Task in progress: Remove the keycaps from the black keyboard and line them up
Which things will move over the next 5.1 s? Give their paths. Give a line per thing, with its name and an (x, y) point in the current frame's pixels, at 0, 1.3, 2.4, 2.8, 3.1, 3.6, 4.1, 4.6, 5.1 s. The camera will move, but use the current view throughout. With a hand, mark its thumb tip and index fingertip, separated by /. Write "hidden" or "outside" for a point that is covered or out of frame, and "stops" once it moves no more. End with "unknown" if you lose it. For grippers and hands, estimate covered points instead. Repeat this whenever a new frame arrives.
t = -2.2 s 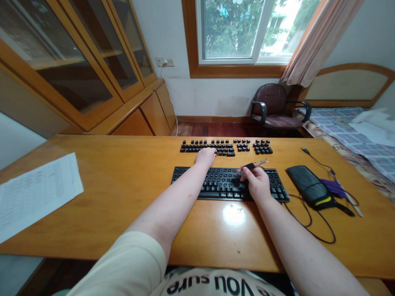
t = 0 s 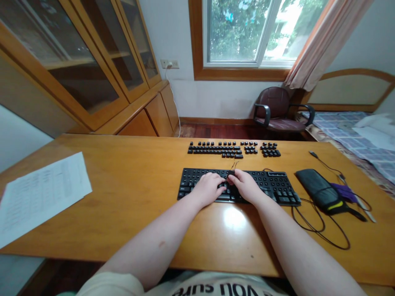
wire keycap puller with black handle: (233, 170) (235, 175) (241, 175) (240, 174) (244, 172) (243, 172) (242, 172) (242, 172) (256, 168)
black keycap: hidden hidden hidden (223, 180) (226, 181) (227, 183) (227, 184) (228, 185) (219, 165)
left hand: (226, 189)/(226, 183) (228, 189)/(228, 184) (227, 186)/(228, 181) (228, 190)/(228, 177) (226, 186)/(227, 177) (229, 188)/(229, 179) (229, 189)/(232, 184) (230, 189)/(230, 185) (218, 168)/(221, 164)
right hand: (230, 176)/(229, 180) (231, 180)/(230, 183) (233, 180)/(229, 180) (233, 179)/(230, 180) (235, 177)/(233, 178) (234, 176)/(234, 178) (234, 177)/(234, 179) (234, 176)/(234, 179) (249, 170)/(247, 172)

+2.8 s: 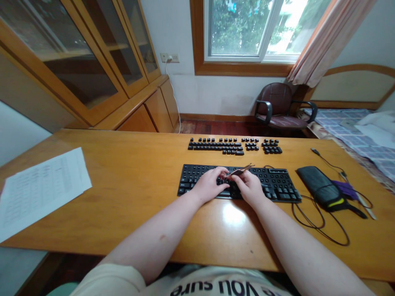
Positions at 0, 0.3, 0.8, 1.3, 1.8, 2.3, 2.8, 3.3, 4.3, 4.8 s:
wire keycap puller with black handle: (240, 171) (244, 169) (244, 169) (242, 169) (243, 168) (257, 164) (256, 165) stops
black keycap: (223, 177) (226, 178) (227, 179) (228, 180) (228, 181) (219, 162) (218, 156) (220, 153) stops
left hand: (228, 186)/(228, 173) (226, 183)/(228, 174) (229, 184)/(229, 176) (229, 186)/(232, 180) (230, 186)/(230, 181) (219, 165)/(221, 161) (217, 161)/(219, 155) (219, 158)/(219, 156) (220, 153)/(220, 152) (220, 152)/(220, 149)
right hand: (234, 176)/(230, 176) (235, 173)/(234, 175) (235, 173)/(235, 175) (234, 174)/(234, 176) (235, 172)/(235, 175) (249, 166)/(247, 168) (247, 168)/(245, 169) stops

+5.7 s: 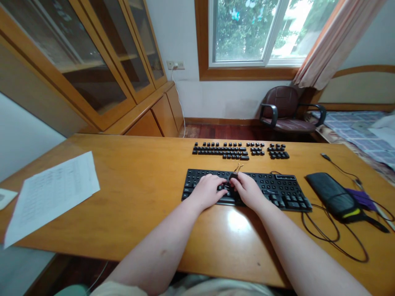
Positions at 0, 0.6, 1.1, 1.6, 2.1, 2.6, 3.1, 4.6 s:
wire keycap puller with black handle: (235, 174) (230, 185) (239, 177) (243, 182) (244, 181) (244, 178) (247, 175) (254, 176)
black keycap: hidden hidden hidden hidden hidden hidden (228, 187) (215, 162)
left hand: (227, 193)/(227, 184) (225, 191)/(229, 188) (229, 188)/(231, 180) (230, 188)/(231, 184) (227, 185)/(229, 175) (230, 186)/(233, 179) (231, 193)/(233, 182) (215, 165)/(219, 158)
right hand: (233, 179)/(232, 184) (227, 189)/(224, 188) (232, 182)/(229, 184) (237, 183)/(231, 183) (237, 181)/(231, 181) (238, 179)/(233, 180) (245, 176)/(240, 177) (252, 177)/(247, 177)

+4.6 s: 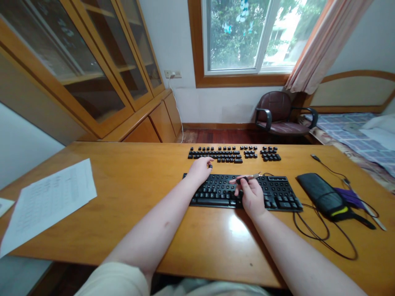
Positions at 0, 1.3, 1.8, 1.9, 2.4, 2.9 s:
wire keycap puller with black handle: (246, 178) (244, 178) (245, 178) (245, 178) (245, 178) (232, 181)
black keycap: (210, 166) (214, 161) (214, 159) (214, 160) (215, 158) hidden
left hand: (210, 169)/(214, 162) (214, 161)/(215, 160) (215, 161)/(215, 160) (215, 161)/(215, 160) (215, 157)/(215, 156) (214, 195)/(216, 185)
right hand: (243, 179)/(239, 179) (241, 179)/(238, 179) (242, 178)/(239, 179) (242, 178)/(238, 179) (242, 179)/(238, 179) (227, 183)/(223, 182)

